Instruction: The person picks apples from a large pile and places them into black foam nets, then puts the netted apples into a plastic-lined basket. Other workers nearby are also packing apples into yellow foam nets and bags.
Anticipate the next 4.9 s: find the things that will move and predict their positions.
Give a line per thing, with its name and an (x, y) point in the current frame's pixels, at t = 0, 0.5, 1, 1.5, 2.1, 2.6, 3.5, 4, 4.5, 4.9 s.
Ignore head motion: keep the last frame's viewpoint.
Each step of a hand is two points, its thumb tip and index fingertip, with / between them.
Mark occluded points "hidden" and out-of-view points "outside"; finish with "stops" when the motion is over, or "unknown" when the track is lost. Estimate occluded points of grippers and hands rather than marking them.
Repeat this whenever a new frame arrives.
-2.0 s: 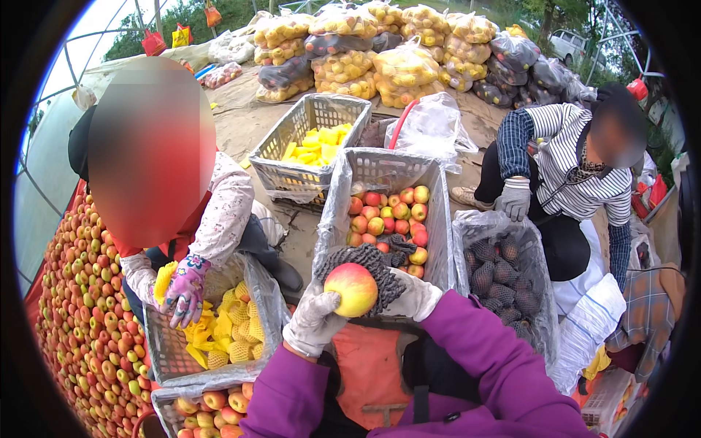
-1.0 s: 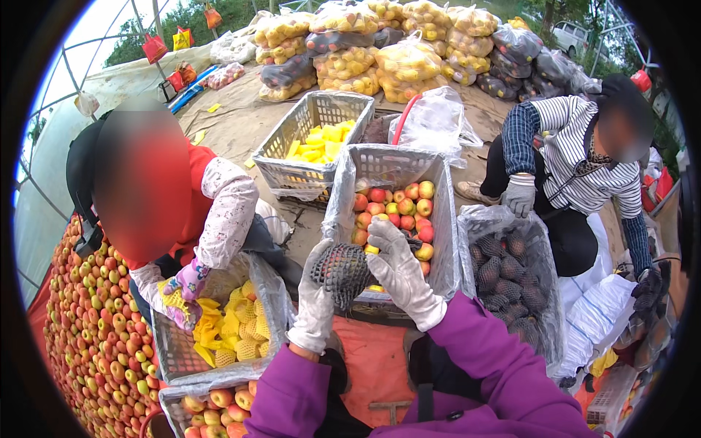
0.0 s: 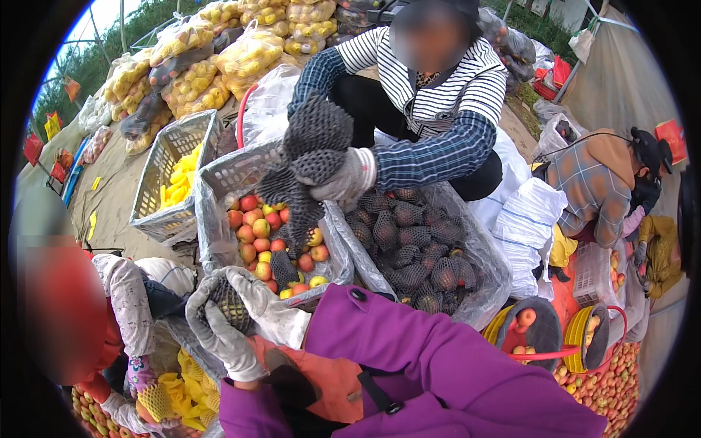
red-yellow apple: (225, 304) (437, 261) (449, 274) hidden hidden hidden hidden hidden hidden hidden
black foam net: (226, 303) (437, 262) (449, 275) hidden hidden hidden hidden hidden hidden hidden
black foam net: hidden hidden hidden (276, 253) (256, 274) (230, 322) (234, 328) (208, 329) (167, 317) (167, 312)
red-yellow apple: hidden hidden hidden hidden hidden hidden hidden hidden (256, 289) (237, 264)
left hand: (209, 307)/(207, 290) (283, 309)/(275, 288) (297, 314)/(291, 300) (318, 344)/(307, 326) (269, 316)/(251, 297) (228, 314)/(217, 298) (212, 340)/(240, 308) (184, 348)/(188, 309) (166, 342)/(165, 315) (169, 322)/(167, 303)
right hand: (234, 281)/(222, 277) (447, 237)/(434, 240) (474, 262)/(477, 250) (297, 272)/(296, 269) (258, 274)/(261, 268) (233, 310)/(220, 292) (230, 294)/(208, 278) (217, 313)/(208, 312) (257, 292)/(251, 285) (236, 274)/(235, 261)

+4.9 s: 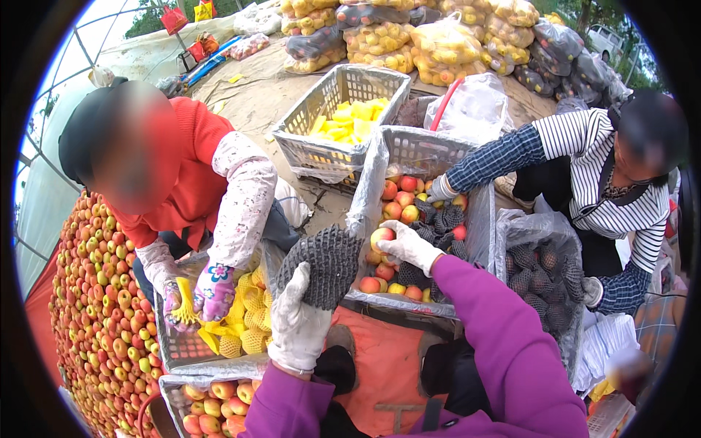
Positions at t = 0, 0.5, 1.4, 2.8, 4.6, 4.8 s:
black foam net: (321, 266) (335, 272) (367, 290) (372, 289) hidden hidden
red-yellow apple: (383, 240) (359, 279) (347, 320) (370, 289) hidden hidden
black foam net: hidden hidden hidden (435, 267) (416, 260) (405, 236)
left hand: (308, 274)/(315, 250) (357, 277)/(356, 249) (327, 319)/(360, 279) (376, 302)/(362, 268) (357, 276)/(360, 261) (357, 266)/(358, 254)
right hand: (379, 249)/(380, 234) (358, 302)/(364, 251) (378, 290)/(367, 269) (389, 266)/(381, 246) (422, 256)/(426, 242) (420, 239)/(427, 226)

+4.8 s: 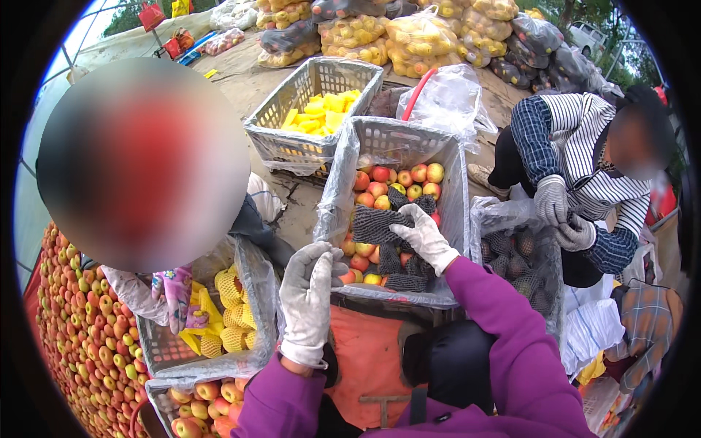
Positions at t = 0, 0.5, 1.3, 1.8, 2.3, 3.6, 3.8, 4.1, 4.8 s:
black foam net: (379, 226) (352, 275) (360, 266) (311, 294) (297, 254) (351, 282) (349, 271) (331, 268) (362, 270)
red apple: hidden hidden hidden hidden (343, 274) (343, 318) (349, 297) (330, 270) (355, 268)
left hand: (327, 257)/(329, 245) (335, 264)/(337, 251) (326, 274)/(331, 254) (289, 314)/(313, 266) (292, 286)/(277, 250) (328, 334)/(346, 273) (352, 312)/(350, 263) (328, 278)/(314, 237) (379, 300)/(340, 240)
right hand: (395, 229)/(402, 216) (404, 258)/(383, 252) (388, 248)/(377, 239) (323, 271)/(310, 268) (342, 284)/(339, 271) (362, 309)/(342, 291) (370, 273)/(369, 251) (343, 312)/(333, 301) (365, 254)/(364, 234)

